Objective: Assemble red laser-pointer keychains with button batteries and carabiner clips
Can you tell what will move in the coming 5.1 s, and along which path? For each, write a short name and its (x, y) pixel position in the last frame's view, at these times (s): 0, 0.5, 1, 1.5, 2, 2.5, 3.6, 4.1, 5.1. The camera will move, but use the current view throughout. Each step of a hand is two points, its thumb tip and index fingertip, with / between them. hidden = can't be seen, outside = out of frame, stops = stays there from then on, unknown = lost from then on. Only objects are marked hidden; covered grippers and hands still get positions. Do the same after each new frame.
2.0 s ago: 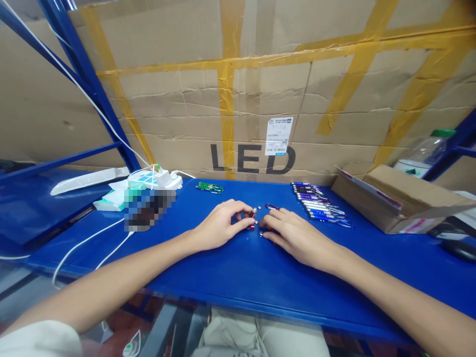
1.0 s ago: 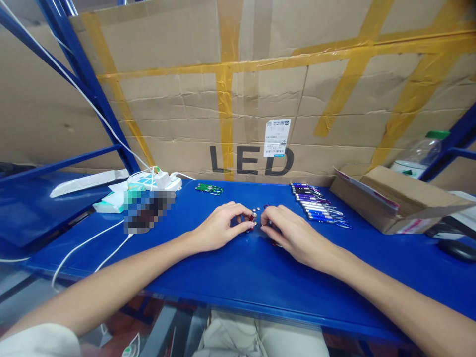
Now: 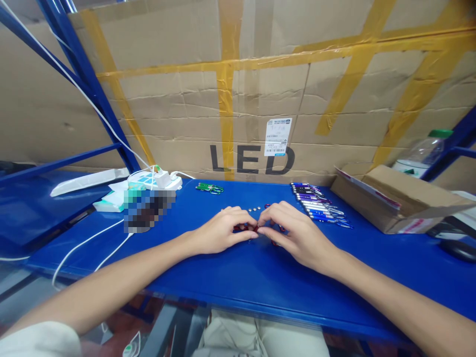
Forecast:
left hand: (259, 235)/(258, 233) (259, 236)/(257, 233) (259, 235)/(257, 233) (259, 235)/(257, 234) (257, 237)/(257, 234) (257, 237)/(256, 234) (256, 238)/(255, 235) (253, 216)/(252, 212) (248, 210)/(254, 202)
right hand: (262, 229)/(262, 231) (262, 229)/(262, 233) (262, 227)/(262, 233) (262, 227)/(263, 233) (262, 228)/(263, 233) (263, 229)/(264, 233) (262, 229)/(263, 233) (266, 220)/(262, 224) (275, 216)/(269, 215)

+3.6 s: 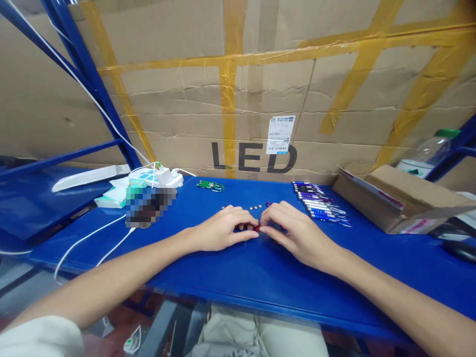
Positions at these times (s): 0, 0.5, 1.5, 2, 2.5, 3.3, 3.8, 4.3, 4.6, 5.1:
left hand: (257, 236)/(256, 233) (254, 214)/(253, 210) (250, 208)/(256, 200) (248, 204)/(253, 192) (247, 204)/(247, 197) (247, 205)/(249, 196) (250, 210)/(253, 199) (250, 210)/(255, 200) stops
right hand: (263, 227)/(264, 231) (267, 218)/(263, 222) (277, 215)/(270, 214) (284, 215)/(278, 216) (277, 223)/(283, 224) (276, 224)/(278, 227) (274, 218)/(273, 224) (275, 216)/(270, 220) stops

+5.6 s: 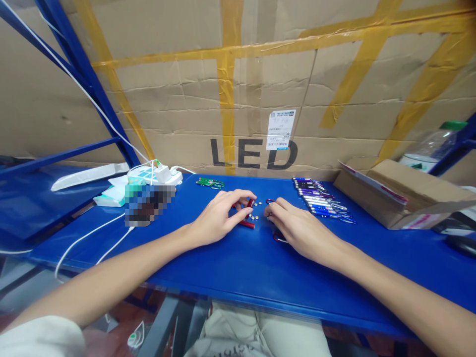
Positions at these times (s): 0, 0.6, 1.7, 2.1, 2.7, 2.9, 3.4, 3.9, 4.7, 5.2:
red laser-pointer barrel: (249, 203) (252, 208) (253, 211) (253, 211) (254, 211) (253, 211) (253, 211) stops
left hand: (250, 210)/(256, 200) (252, 214)/(259, 203) (253, 217)/(260, 207) (253, 218)/(260, 208) (254, 217)/(261, 208) (254, 217)/(260, 208) (254, 217)/(260, 208) (255, 220)/(261, 209) stops
right hand: (273, 216)/(268, 221) (272, 214)/(267, 218) (271, 214)/(267, 219) (271, 215)/(267, 220) (270, 214)/(266, 219) (270, 213)/(266, 219) (266, 218)/(267, 224) (266, 220)/(265, 226) stops

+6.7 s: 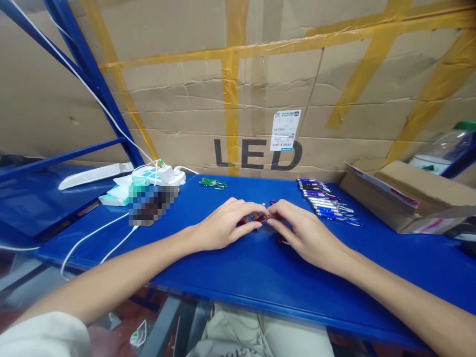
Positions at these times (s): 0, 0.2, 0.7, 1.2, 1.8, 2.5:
red laser-pointer barrel: (260, 217) (260, 217) (261, 217) (260, 218) (261, 220) (263, 253)
left hand: (259, 227)/(268, 214) (259, 226)/(268, 213) (259, 225)/(267, 212) (259, 227)/(266, 213) (260, 228)/(267, 213) (259, 231)/(261, 226)
right hand: (270, 219)/(268, 223) (273, 215)/(269, 219) (275, 212)/(271, 214) (274, 215)/(267, 217) (273, 215)/(268, 218) (272, 215)/(269, 222)

